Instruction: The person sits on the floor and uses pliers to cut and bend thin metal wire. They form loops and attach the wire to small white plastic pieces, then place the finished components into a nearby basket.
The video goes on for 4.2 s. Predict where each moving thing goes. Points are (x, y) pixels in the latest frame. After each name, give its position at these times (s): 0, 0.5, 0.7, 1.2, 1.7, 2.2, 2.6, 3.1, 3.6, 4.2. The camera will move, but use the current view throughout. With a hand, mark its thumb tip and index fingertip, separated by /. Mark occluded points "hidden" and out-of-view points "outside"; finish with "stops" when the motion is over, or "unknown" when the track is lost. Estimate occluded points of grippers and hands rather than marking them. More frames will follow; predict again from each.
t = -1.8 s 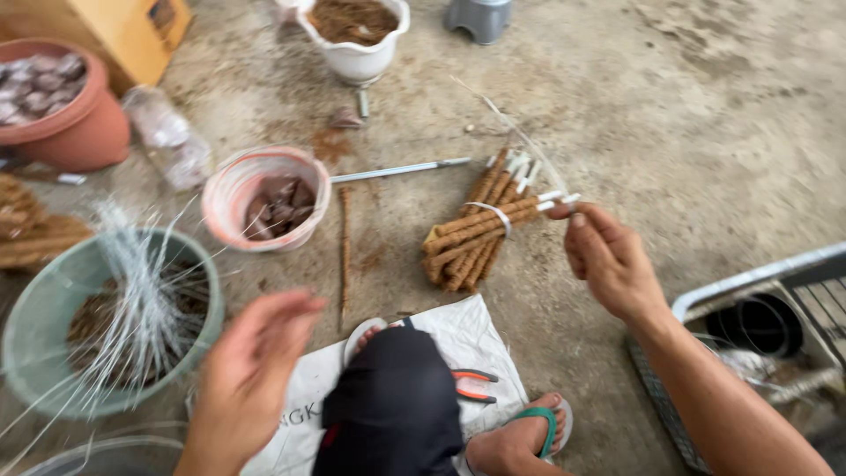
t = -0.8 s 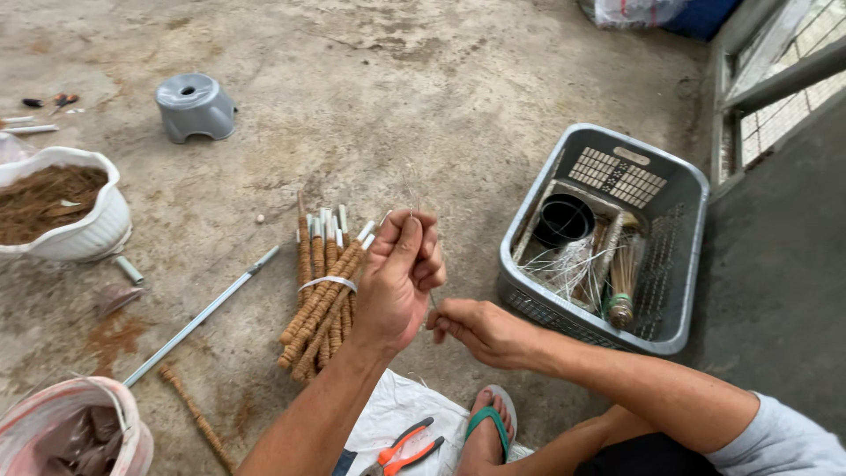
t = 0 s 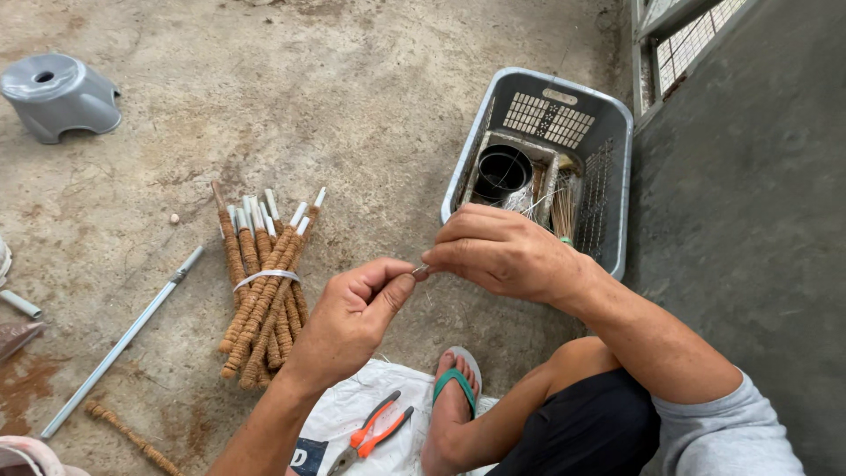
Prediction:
thin looped metal wire: (403, 275) (409, 295) (410, 284) (409, 272) (269, 237) (240, 264) (254, 267) (321, 273) (412, 271) (418, 270)
left hand: (412, 282)/(426, 281) (420, 303)/(429, 302) (420, 294)/(428, 286) (424, 276)/(426, 269) (249, 191)/(251, 198) (149, 185)/(147, 194) (169, 190)/(166, 197) (336, 215)/(338, 219) (423, 271)/(430, 266) (428, 271)/(431, 262)
right hand: (443, 275)/(428, 259) (458, 290)/(435, 273) (456, 283)/(434, 268) (449, 271)/(433, 256) (407, 294)/(396, 224) (396, 315)/(383, 339) (405, 337)/(395, 350) (404, 299)/(399, 279) (444, 270)/(431, 250) (446, 270)/(441, 254)

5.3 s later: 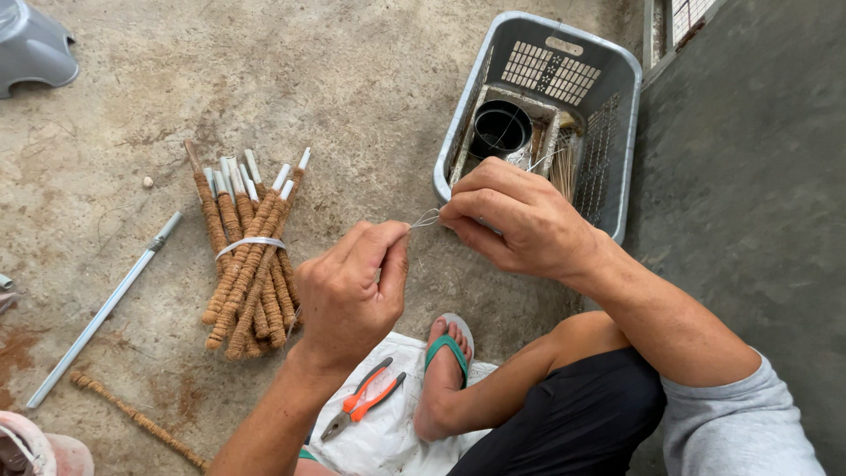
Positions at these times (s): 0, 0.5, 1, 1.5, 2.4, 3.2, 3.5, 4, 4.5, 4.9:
thin looped metal wire: (403, 230) (415, 252) (390, 232) (407, 249) (397, 240) (368, 267) (381, 277) (371, 257) (359, 261) (367, 277)
left hand: (403, 237)/(402, 228) (422, 256)/(424, 250) (394, 236)/(392, 230) (410, 259)/(416, 248) (406, 245)/(401, 232) (412, 264)/(417, 250) (420, 280)/(428, 266) (393, 236)/(389, 230) (397, 262)/(397, 256) (400, 284)/(409, 272)
right hand: (447, 229)/(449, 212) (447, 225)/(453, 211) (420, 256)/(420, 245) (439, 237)/(441, 224) (428, 232)/(433, 230) (439, 238)/(443, 225) (448, 251)/(450, 246) (422, 251)/(421, 243) (427, 244)/(425, 231) (431, 261)/(434, 256)

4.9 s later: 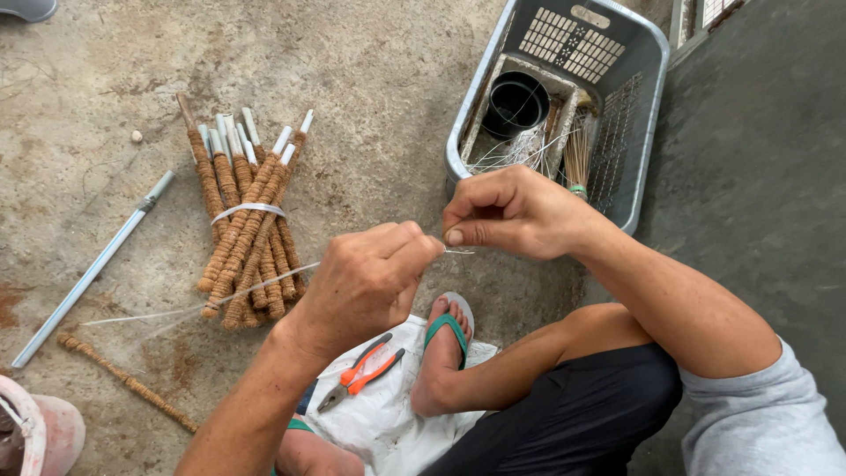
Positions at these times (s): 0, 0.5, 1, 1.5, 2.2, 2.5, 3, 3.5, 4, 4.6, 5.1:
thin looped metal wire: (383, 255) (384, 250) (364, 244) (371, 260) (381, 241) (378, 247) (362, 252) (368, 256) (370, 261) (375, 251) (372, 257)
left hand: (419, 265)/(430, 253) (410, 212)/(403, 207) (406, 239)/(406, 233) (414, 257)/(417, 251) (408, 209)/(403, 209) (403, 209)/(396, 205) (409, 222)/(403, 216) (418, 235)/(413, 233) (420, 250)/(416, 242) (417, 232)/(412, 230) (418, 243)/(413, 236)
right hand: (452, 242)/(454, 237) (432, 222)/(432, 217) (437, 232)/(433, 216) (438, 245)/(439, 243) (431, 210)/(432, 212) (424, 217)/(426, 209) (421, 223)/(431, 211) (446, 231)/(432, 222) (441, 230)/(440, 222) (450, 232)/(436, 218) (440, 238)/(437, 220)

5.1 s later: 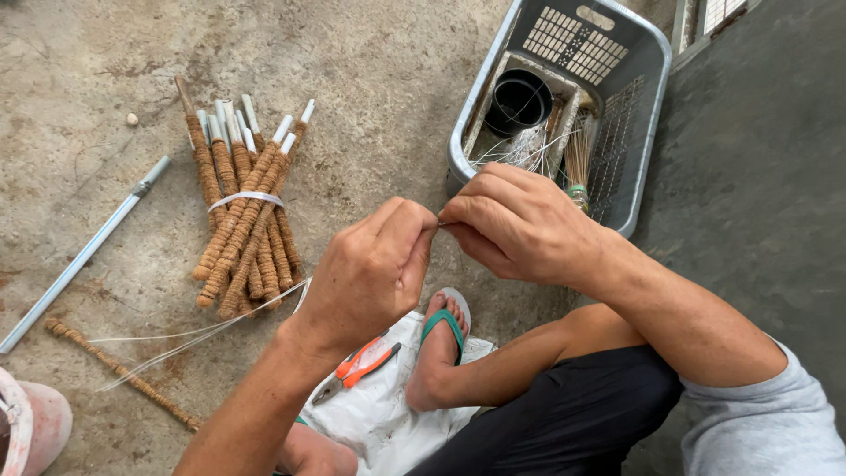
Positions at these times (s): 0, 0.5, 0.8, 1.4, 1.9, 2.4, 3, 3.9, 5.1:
thin looped metal wire: (383, 249) (378, 245) (386, 255) (387, 252) (384, 243) (395, 248) (402, 261) (399, 221) (335, 189)
orange-handled pliers: (354, 369) (354, 369) (354, 369) (354, 369) (354, 369) (354, 369) (354, 369) (354, 369) (422, 119)
left hand: (429, 236)/(426, 229) (416, 228)/(414, 228) (433, 236)/(434, 241) (438, 233)/(434, 229) (426, 222)/(419, 224) (436, 229)/(431, 227) (446, 253)/(446, 241) (437, 207)/(432, 193) (384, 176)/(379, 169)
right hand: (451, 232)/(450, 214) (457, 231)/(441, 198) (459, 235)/(448, 214) (457, 228)/(463, 221) (450, 230)/(446, 193) (469, 225)/(455, 214) (472, 235)/(468, 226) (384, 324)/(358, 302) (408, 143)/(404, 107)

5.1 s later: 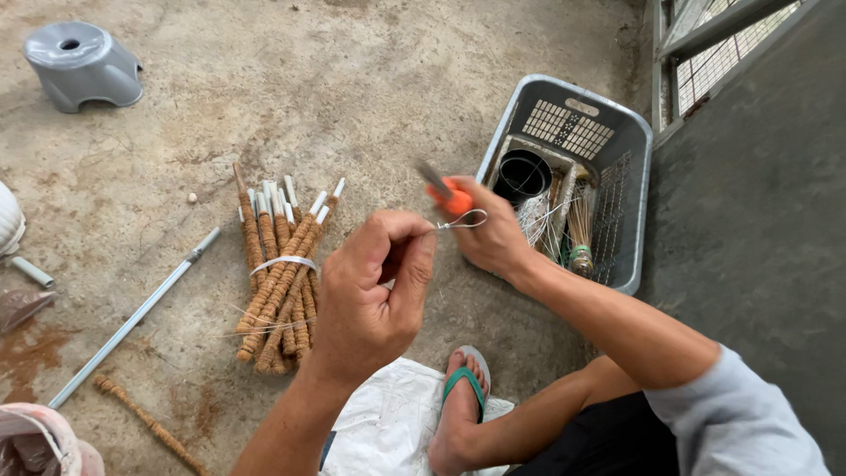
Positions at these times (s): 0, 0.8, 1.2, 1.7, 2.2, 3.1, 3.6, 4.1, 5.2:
thin looped metal wire: (397, 249) (447, 271) (446, 274) (433, 273) (397, 261) (230, 240) (323, 233) (317, 233) (354, 242)
orange-handled pliers: (453, 198) (516, 234) (513, 238) (509, 243) (476, 244) (374, 364) (381, 372) stops
bundle of thin metal wires: (535, 218) (535, 218) (535, 218) (535, 218) (535, 218) (535, 218) (535, 218) (535, 218) (534, 193)
left hand: (432, 238)/(428, 234) (481, 259)/(477, 257) (480, 264)/(475, 258) (472, 260)/(468, 253) (423, 238)/(420, 231) (156, 183)/(167, 185) (269, 183)/(281, 189) (267, 184)/(280, 198) (350, 208)/(354, 213)
right hand: (437, 215)/(434, 188) (508, 219)/(522, 181) (499, 229)/(524, 189) (501, 237)/(517, 205) (475, 261)/(478, 227) (355, 372)/(358, 338) (345, 255)/(328, 261) (434, 323)/(427, 317) (516, 193)/(560, 192)

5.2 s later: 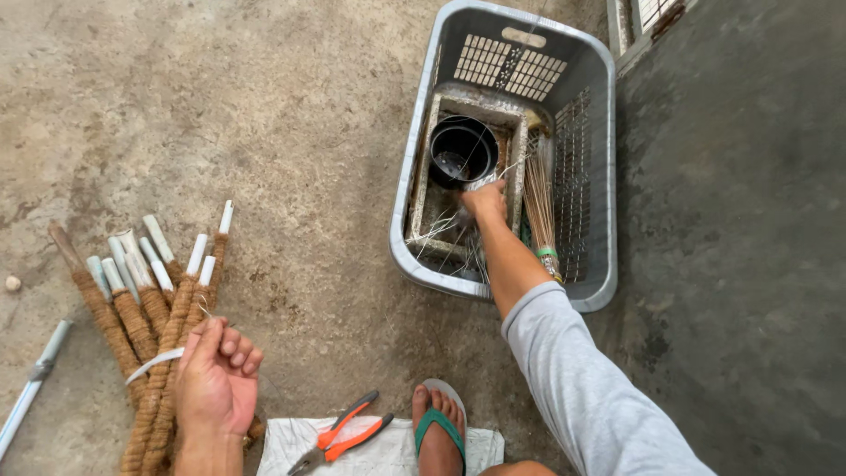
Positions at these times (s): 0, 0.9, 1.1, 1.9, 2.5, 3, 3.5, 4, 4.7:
thin looped metal wire: (231, 360) (243, 388) (271, 401) hidden hidden hidden hidden hidden hidden
bundle of thin metal wires: (476, 205) (563, 176) (593, 197) (236, 412) outside (149, 459) (252, 436) (274, 419) (305, 415)
left hand: (213, 311)/(221, 314) (218, 322)/(231, 325) (232, 341)/(258, 343) (114, 384)/(154, 387) outside (89, 418)/(193, 384) (195, 405)/(265, 394) (251, 398)/(302, 334) (324, 378)/(341, 323)
right hand: (453, 191)/(508, 176) (571, 127)/(550, 133) (600, 123)/(571, 134) (291, 413)/(296, 394) (320, 425)/(317, 403) (362, 332)/(357, 325) (266, 437)/(264, 399) (294, 397)/(292, 387) (328, 365)/(348, 332)

